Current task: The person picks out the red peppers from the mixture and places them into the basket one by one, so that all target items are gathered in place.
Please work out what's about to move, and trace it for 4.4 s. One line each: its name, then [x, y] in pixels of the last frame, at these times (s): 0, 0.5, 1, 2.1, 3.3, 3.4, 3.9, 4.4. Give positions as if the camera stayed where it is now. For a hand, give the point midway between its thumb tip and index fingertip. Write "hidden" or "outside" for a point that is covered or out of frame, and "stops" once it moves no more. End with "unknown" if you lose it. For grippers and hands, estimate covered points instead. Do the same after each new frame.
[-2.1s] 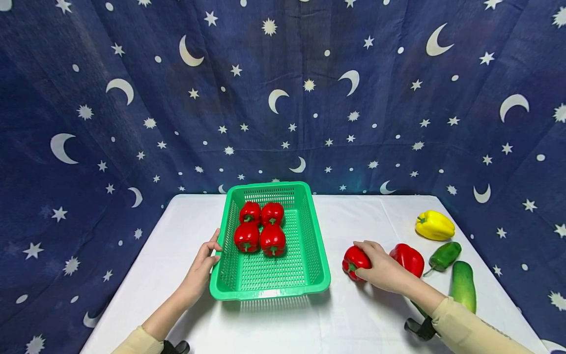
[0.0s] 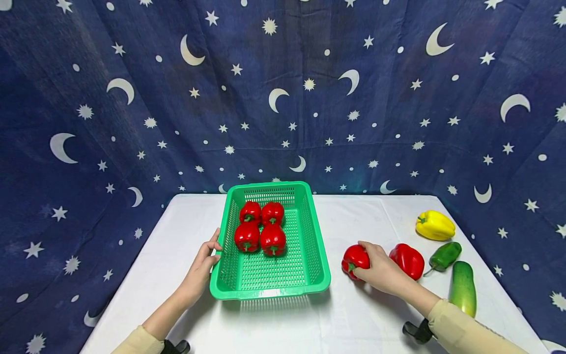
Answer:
red bell pepper: [356, 262] [359, 252] [356, 231] [296, 231] [256, 250] [254, 253] [247, 265] [246, 270]
right hand: [361, 262] [363, 251] [359, 229] [293, 230] [255, 251] [253, 254] [245, 266] [245, 273]

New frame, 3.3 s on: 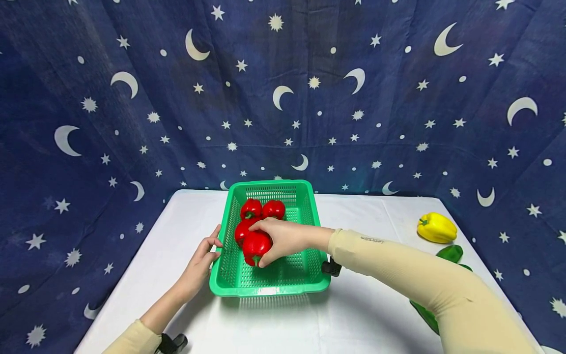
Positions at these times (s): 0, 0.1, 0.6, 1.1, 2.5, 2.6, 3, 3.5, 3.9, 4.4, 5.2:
red bell pepper: [257, 248] [255, 251] [248, 263] stops
right hand: [256, 249] [254, 252] [246, 264] [246, 271] [245, 269] [245, 270] [247, 268] [255, 255] [278, 233] [320, 217] [372, 233]

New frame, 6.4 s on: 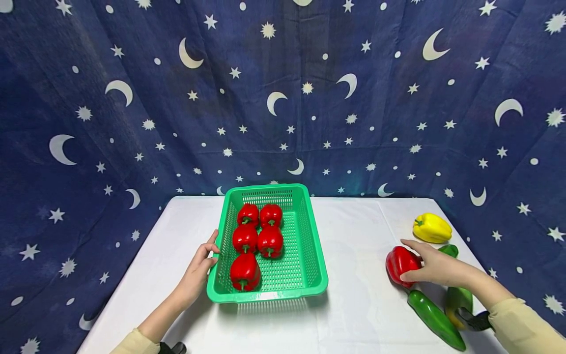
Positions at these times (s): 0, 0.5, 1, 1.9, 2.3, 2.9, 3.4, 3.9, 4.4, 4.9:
red bell pepper: [403, 266] [405, 267] [403, 266] [391, 258] [390, 260] [386, 257] [383, 256] stops
right hand: [406, 261] [409, 264] [407, 264] [396, 254] [395, 256] [391, 256] [387, 253] [385, 254] stops

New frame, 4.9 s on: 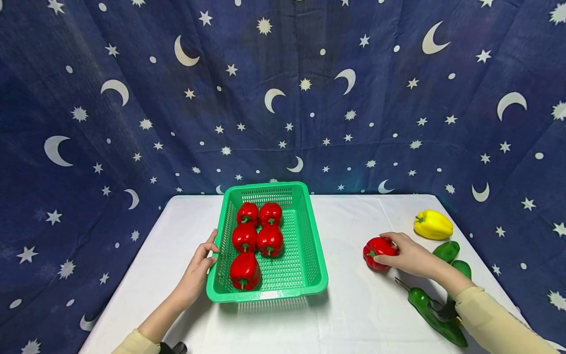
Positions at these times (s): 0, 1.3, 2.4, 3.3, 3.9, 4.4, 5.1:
red bell pepper: [379, 254] [378, 255] [365, 225] [301, 232] [280, 249] [279, 263] [278, 270]
right hand: [381, 249] [380, 253] [366, 222] [302, 228] [281, 248] [279, 264] [280, 275]

